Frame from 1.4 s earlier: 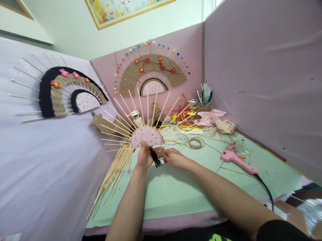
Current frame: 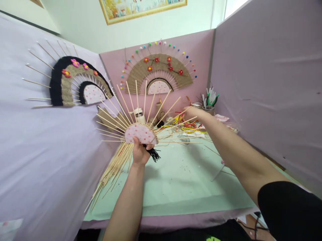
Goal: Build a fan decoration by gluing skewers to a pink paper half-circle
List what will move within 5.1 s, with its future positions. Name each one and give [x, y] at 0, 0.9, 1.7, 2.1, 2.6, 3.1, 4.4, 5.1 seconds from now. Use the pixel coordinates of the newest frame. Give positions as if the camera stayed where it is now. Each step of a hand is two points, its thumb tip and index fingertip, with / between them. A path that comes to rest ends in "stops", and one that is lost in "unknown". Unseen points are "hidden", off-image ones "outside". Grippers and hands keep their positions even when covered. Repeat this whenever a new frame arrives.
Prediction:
pink half-circle fan with skewers and black tassel: [140, 134] [149, 136] [142, 134] [139, 134] [145, 135] [148, 137] [145, 136] [153, 137]
strand of jute twine: [171, 142] [185, 145] [175, 145] [181, 141] [188, 140] [190, 141] [165, 152] [171, 165]
left hand: [133, 133]/[145, 136] [149, 136]/[151, 133] [143, 134]/[143, 131] [142, 135]/[142, 132] [148, 136]/[146, 132] [151, 138]/[149, 134] [145, 135]/[149, 133] [154, 139]/[155, 135]
right hand: [182, 116]/[181, 114] [163, 145]/[160, 142] [173, 141]/[172, 144] [184, 131]/[186, 127] [201, 124]/[202, 122] [201, 123]/[201, 122] [168, 156]/[168, 155] [170, 149]/[168, 135]

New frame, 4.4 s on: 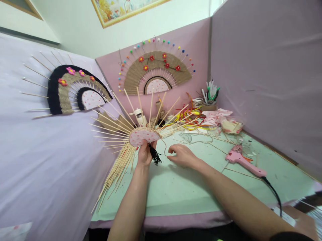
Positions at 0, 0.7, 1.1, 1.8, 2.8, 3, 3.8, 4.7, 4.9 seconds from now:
pink half-circle fan with skewers and black tassel: [144, 137] [152, 138] [152, 139] [152, 138] [150, 137] [149, 136] [139, 135] stops
strand of jute twine: [166, 151] [171, 165] [171, 165] [172, 165] [168, 167] [170, 165] [181, 145] [188, 144] [184, 146]
left hand: [144, 136]/[149, 133] [153, 140]/[155, 135] [155, 141]/[156, 136] [154, 140]/[156, 136] [150, 136]/[154, 136] [148, 136]/[152, 135] [140, 134]/[140, 132] stops
right hand: [170, 156]/[170, 154] [169, 149]/[167, 135] [170, 148]/[167, 138] [170, 148]/[167, 138] [166, 147]/[167, 152] [168, 144]/[167, 149] [187, 133]/[187, 135] [194, 124]/[195, 128] [182, 137]/[184, 141]

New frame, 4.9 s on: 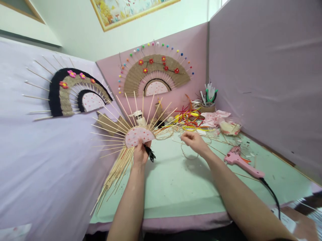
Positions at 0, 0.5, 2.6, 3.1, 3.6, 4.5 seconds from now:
pink half-circle fan with skewers and black tassel: [139, 137] [150, 138] [161, 142] [161, 141] [161, 140] [154, 138]
strand of jute twine: [183, 147] [166, 161] [165, 179] [168, 177] [169, 177] [162, 172]
left hand: [140, 137]/[139, 133] [149, 140]/[151, 134] [162, 143]/[164, 141] [162, 142]/[163, 139] [161, 142]/[163, 138] [155, 139]/[156, 138]
right hand: [181, 138]/[182, 142] [167, 170]/[168, 172] [169, 146]/[172, 146] [169, 147]/[172, 146] [170, 148]/[170, 148] [167, 150]/[167, 151]

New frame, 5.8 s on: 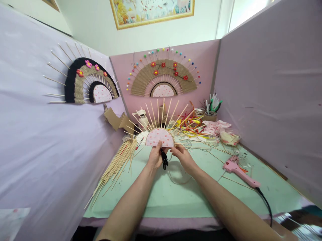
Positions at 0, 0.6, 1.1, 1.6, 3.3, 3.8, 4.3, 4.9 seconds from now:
pink half-circle fan with skewers and black tassel: [160, 138] [169, 135] [166, 137] [164, 140] [143, 134] [146, 131] [152, 128] [149, 146]
strand of jute twine: [171, 176] [177, 177] [178, 180] [178, 180] [162, 164] [163, 144] [193, 121] [214, 116]
left hand: [161, 139]/[160, 136] [164, 140]/[164, 142] [172, 150]/[172, 138] [170, 148]/[170, 137] [138, 139]/[140, 131] [140, 133]/[145, 130] [149, 120]/[150, 125] [152, 129]/[145, 138]
right hand: [171, 147]/[169, 144] [180, 140]/[178, 143] [174, 145]/[173, 149] [171, 150]/[168, 147] [142, 138]/[148, 142] [150, 127]/[155, 130] [195, 107]/[193, 108] [229, 105]/[220, 101]

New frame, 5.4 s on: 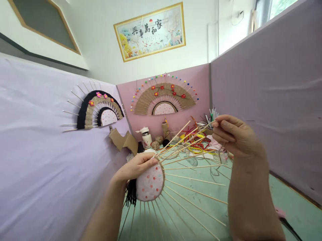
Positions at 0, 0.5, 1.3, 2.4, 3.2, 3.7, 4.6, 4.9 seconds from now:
pink half-circle fan with skewers and black tassel: [150, 180] [149, 186] [147, 144] [154, 152] [153, 147] [151, 148] [149, 155] [148, 157]
strand of jute twine: [209, 131] [197, 132] [191, 141] [196, 171] [165, 202] stops
left hand: [158, 159]/[153, 167] [158, 166]/[150, 173] [137, 132]/[137, 141] [141, 146]/[136, 145] [149, 149]/[145, 148] [147, 151]/[143, 150] [145, 157]/[147, 152] [144, 158]/[146, 152]
right hand: [220, 122]/[217, 119] [205, 123]/[203, 121] [192, 136]/[187, 133] [187, 159]/[187, 160] [154, 149]/[146, 143] [156, 149]/[149, 144] [154, 157]/[152, 160] [154, 159]/[152, 162]

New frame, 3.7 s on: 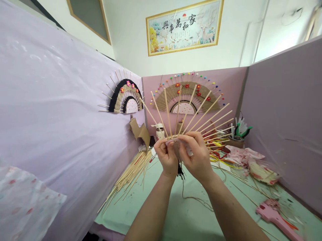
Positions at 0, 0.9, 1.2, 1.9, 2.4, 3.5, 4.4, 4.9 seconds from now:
pink half-circle fan with skewers and black tassel: [176, 143] [169, 149] [168, 150] [169, 150] [168, 150] [164, 150] [168, 150] [163, 148]
strand of jute twine: [188, 197] [184, 197] [184, 198] [184, 196] [185, 197] [200, 169] [218, 160] [204, 158]
left hand: [170, 144]/[165, 143] [166, 150]/[166, 146] [164, 150]/[166, 146] [167, 150]/[169, 152] [166, 150]/[167, 147] [165, 150]/[165, 148] [168, 151]/[167, 149] [158, 149]/[158, 149]
right hand: [182, 144]/[176, 138] [175, 152]/[173, 154] [174, 154]/[172, 156] [174, 153]/[173, 156] [177, 152]/[174, 152] [191, 154]/[192, 152] [216, 143]/[212, 132] [202, 146]/[201, 147]

